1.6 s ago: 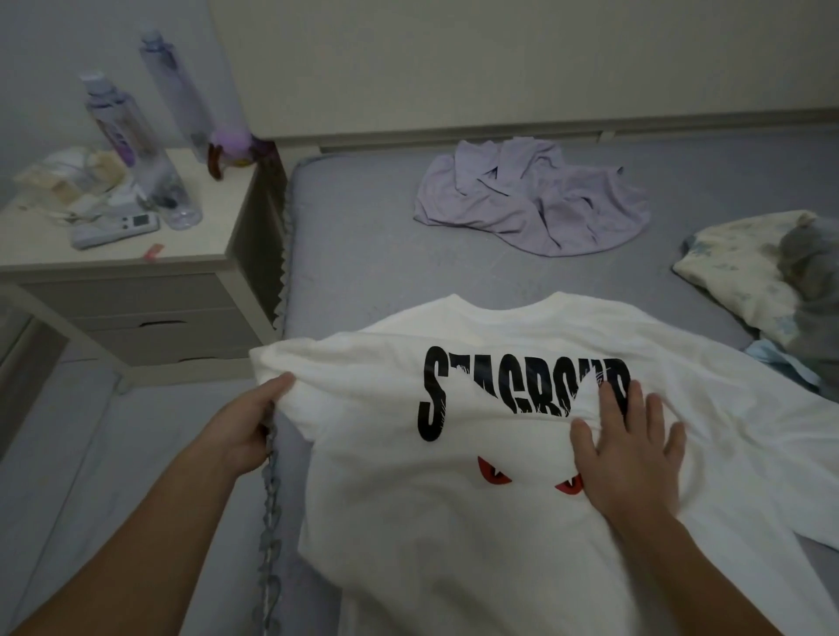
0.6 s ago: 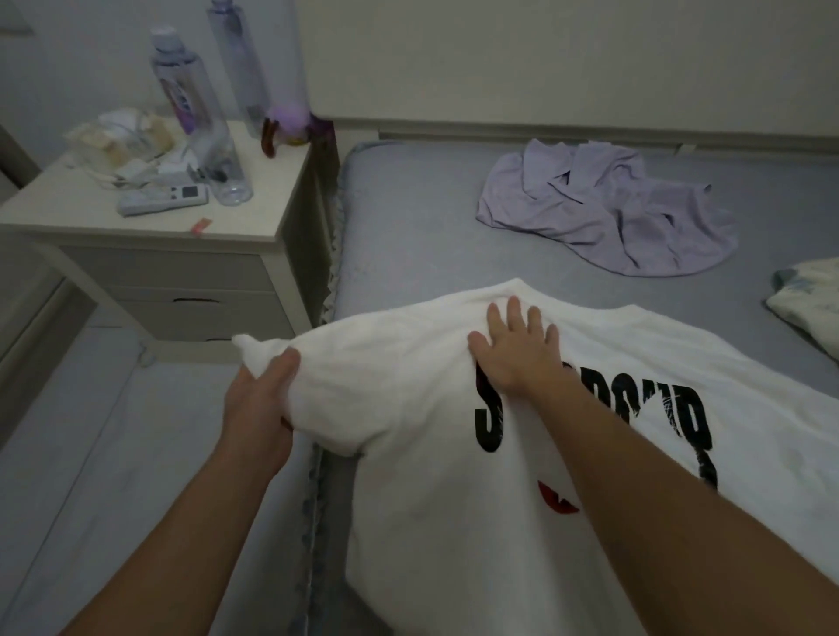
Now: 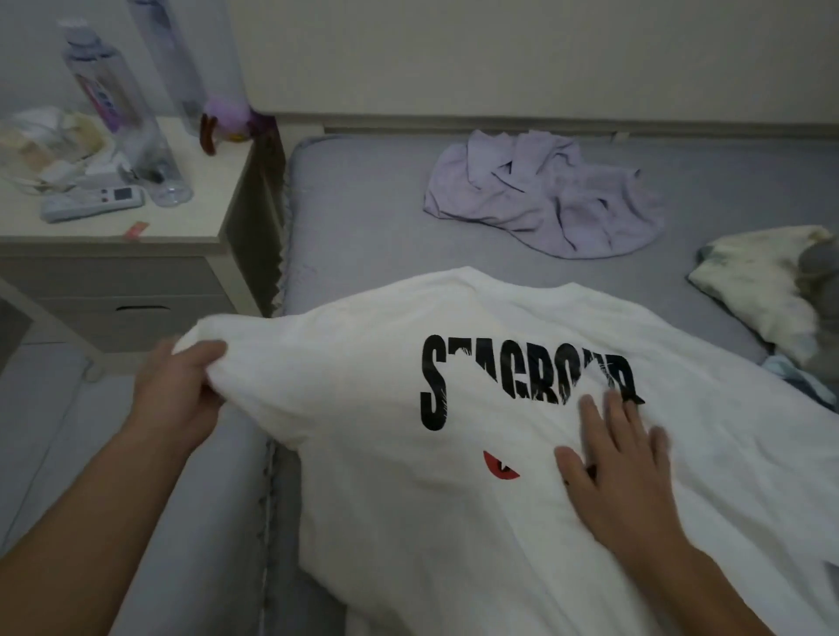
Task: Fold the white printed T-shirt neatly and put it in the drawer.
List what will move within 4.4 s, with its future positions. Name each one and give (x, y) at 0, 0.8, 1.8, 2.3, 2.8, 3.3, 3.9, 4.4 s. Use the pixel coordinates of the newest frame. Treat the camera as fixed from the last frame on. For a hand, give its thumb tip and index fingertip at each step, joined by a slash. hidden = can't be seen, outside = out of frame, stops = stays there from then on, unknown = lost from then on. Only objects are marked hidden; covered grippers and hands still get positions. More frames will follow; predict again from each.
white printed T-shirt: (524, 479) (595, 531) (630, 577) (573, 626) (620, 635) outside (568, 555) (608, 581)
left hand: (225, 347)/(220, 329) (372, 507)/(367, 477) outside/(334, 628) outside outside outside outside/(542, 556) outside/(540, 552)
right hand: (568, 447)/(589, 397) (671, 516)/(682, 469) (471, 438)/(469, 436) (547, 429)/(563, 406) (419, 540)/(432, 484) (539, 579)/(544, 507) outside/(833, 506) (733, 451)/(715, 438)

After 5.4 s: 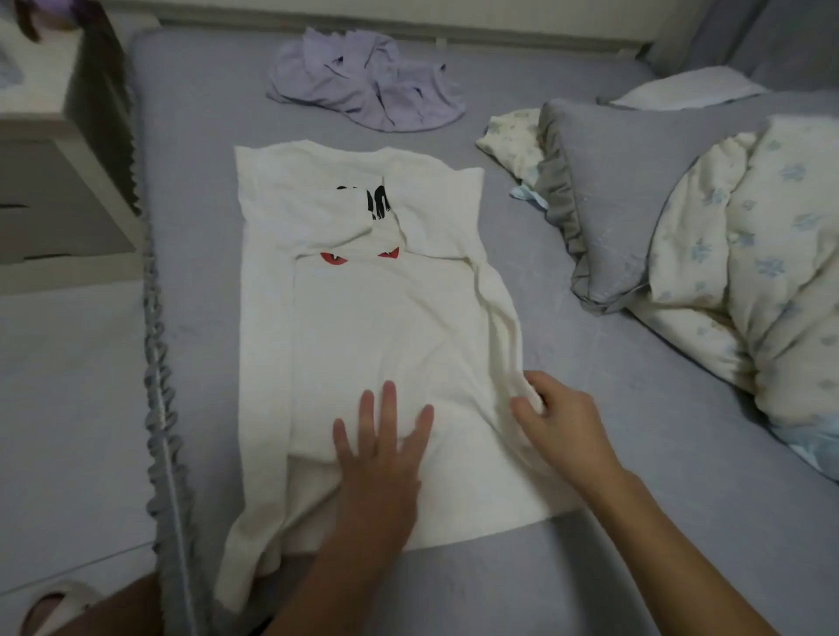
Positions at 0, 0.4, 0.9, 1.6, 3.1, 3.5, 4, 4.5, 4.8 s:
white printed T-shirt: (380, 348) (378, 352) (378, 356) (378, 365) (384, 383) (385, 352) (362, 218) (360, 248) (361, 253)
left hand: (413, 494)/(423, 422) (514, 608)/(489, 493) (490, 500)/(461, 463) (338, 481)/(319, 432) (252, 534)/(250, 505) (171, 415)/(184, 422) (213, 114)/(217, 129) (259, 237)/(249, 259) (256, 336)/(256, 340)
right hand: (513, 403)/(512, 389) (491, 525)/(487, 478) (492, 520)/(485, 511) (490, 494)/(507, 509) (553, 511)/(537, 486) (560, 389)/(555, 392) (480, 137)/(479, 151) (477, 257)/(477, 270) (469, 305)/(464, 318)

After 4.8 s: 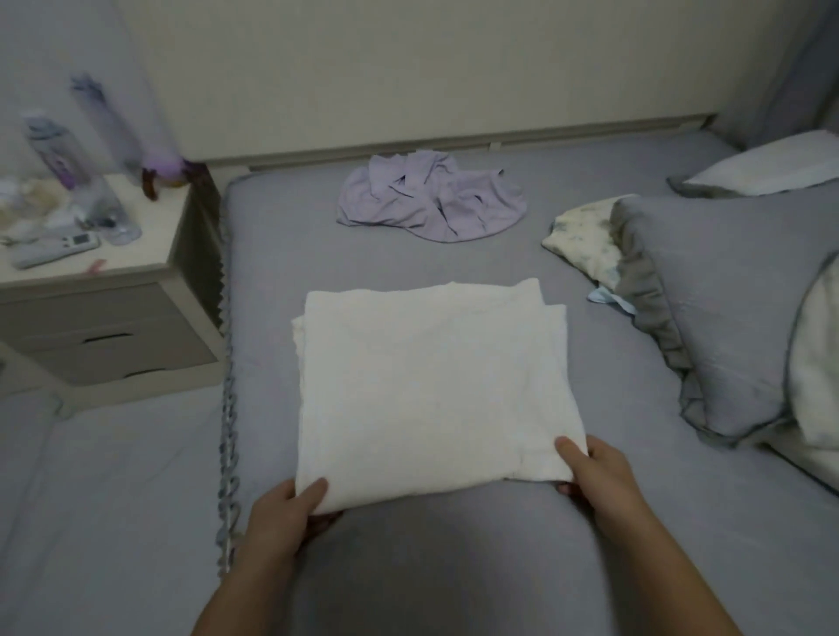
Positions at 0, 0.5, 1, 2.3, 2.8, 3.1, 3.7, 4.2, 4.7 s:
white printed T-shirt: (435, 391) (443, 516) (434, 504) (439, 511) (449, 527) (452, 633) (437, 522) stops
left hand: (326, 488)/(326, 490) (292, 599)/(268, 585) (291, 430)/(274, 434) (310, 510)/(275, 507) outside outside (295, 503)/(264, 503) (260, 504)/(257, 500) (313, 489)/(302, 475)
right hand: (560, 445)/(556, 459) (593, 510)/(601, 482) (529, 382)/(541, 390) (557, 479)/(582, 455) (640, 595)/(649, 564) outside (554, 474)/(578, 471) (554, 472)/(569, 456) (523, 460)/(528, 444)

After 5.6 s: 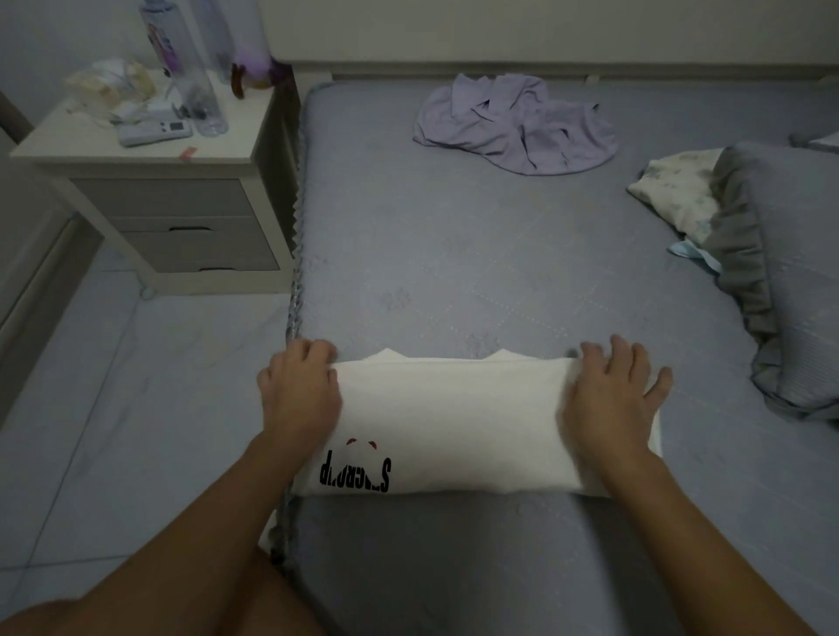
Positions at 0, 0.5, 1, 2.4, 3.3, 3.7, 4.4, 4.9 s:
white printed T-shirt: (465, 425) (467, 429) (478, 424) (498, 501) (492, 492) (516, 588) (479, 564) (479, 581)
left hand: (328, 366)/(331, 353) (395, 410)/(385, 361) (359, 404)/(357, 363) (391, 635)/(408, 560) outside/(439, 562) outside (424, 508)/(405, 521) (429, 551)/(440, 538)
right hand: (583, 390)/(589, 352) (521, 429)/(538, 377) (629, 429)/(673, 426) outside/(539, 632) outside/(531, 616) outside (545, 512)/(551, 500) (533, 550)/(537, 543)

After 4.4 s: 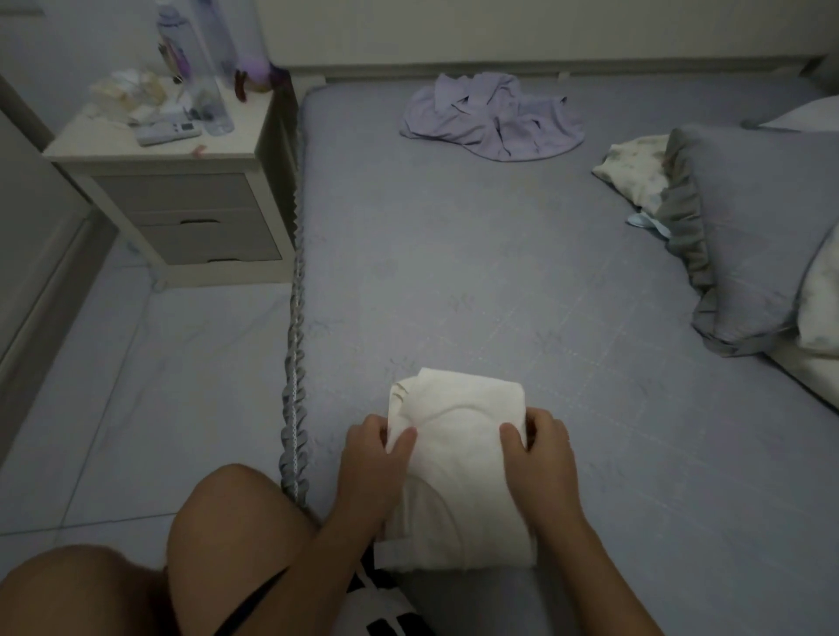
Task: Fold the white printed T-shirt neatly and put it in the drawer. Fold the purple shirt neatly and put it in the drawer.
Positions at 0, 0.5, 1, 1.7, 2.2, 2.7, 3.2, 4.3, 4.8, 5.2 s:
white printed T-shirt: (456, 469) (455, 477) (310, 442) hidden hidden hidden hidden hidden hidden hidden
left hand: (410, 427)/(394, 437) (413, 452)/(422, 448) (261, 451)/(276, 419) unknown
right hand: (509, 425)/(516, 418) (497, 448)/(501, 446) (332, 372)/(330, 366) unknown

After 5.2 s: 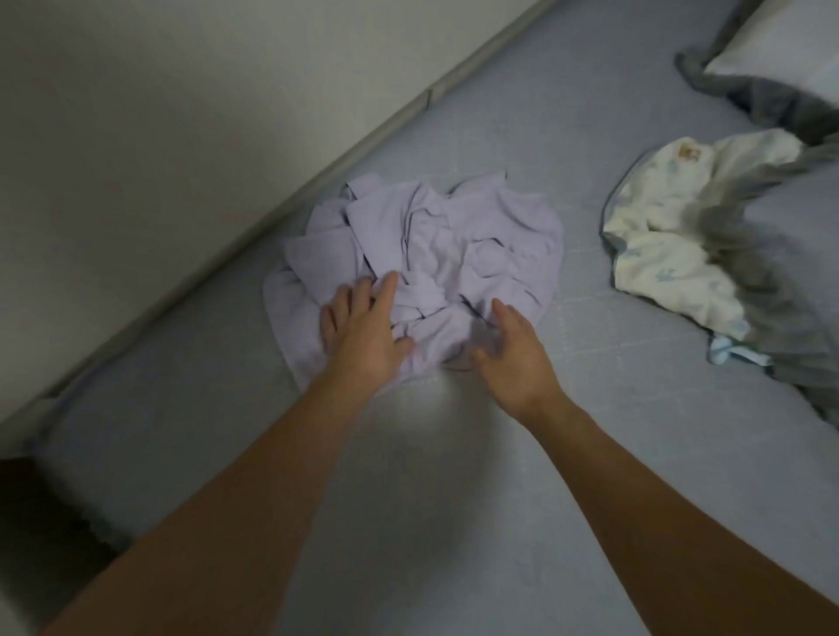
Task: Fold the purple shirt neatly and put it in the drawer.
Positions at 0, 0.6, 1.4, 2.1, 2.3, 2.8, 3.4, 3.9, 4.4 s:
purple polo shirt: (417, 273) (457, 458) (495, 532) (561, 588) (564, 574) (556, 578) (540, 559) (540, 559) (504, 529)
left hand: (409, 338)/(392, 280) (494, 597)/(458, 565) outside outside outside outside outside outside outside
right hand: (470, 347)/(496, 304) (561, 508)/(568, 482) (658, 582)/(672, 576) outside outside outside/(804, 634) outside outside (637, 467)/(655, 410)

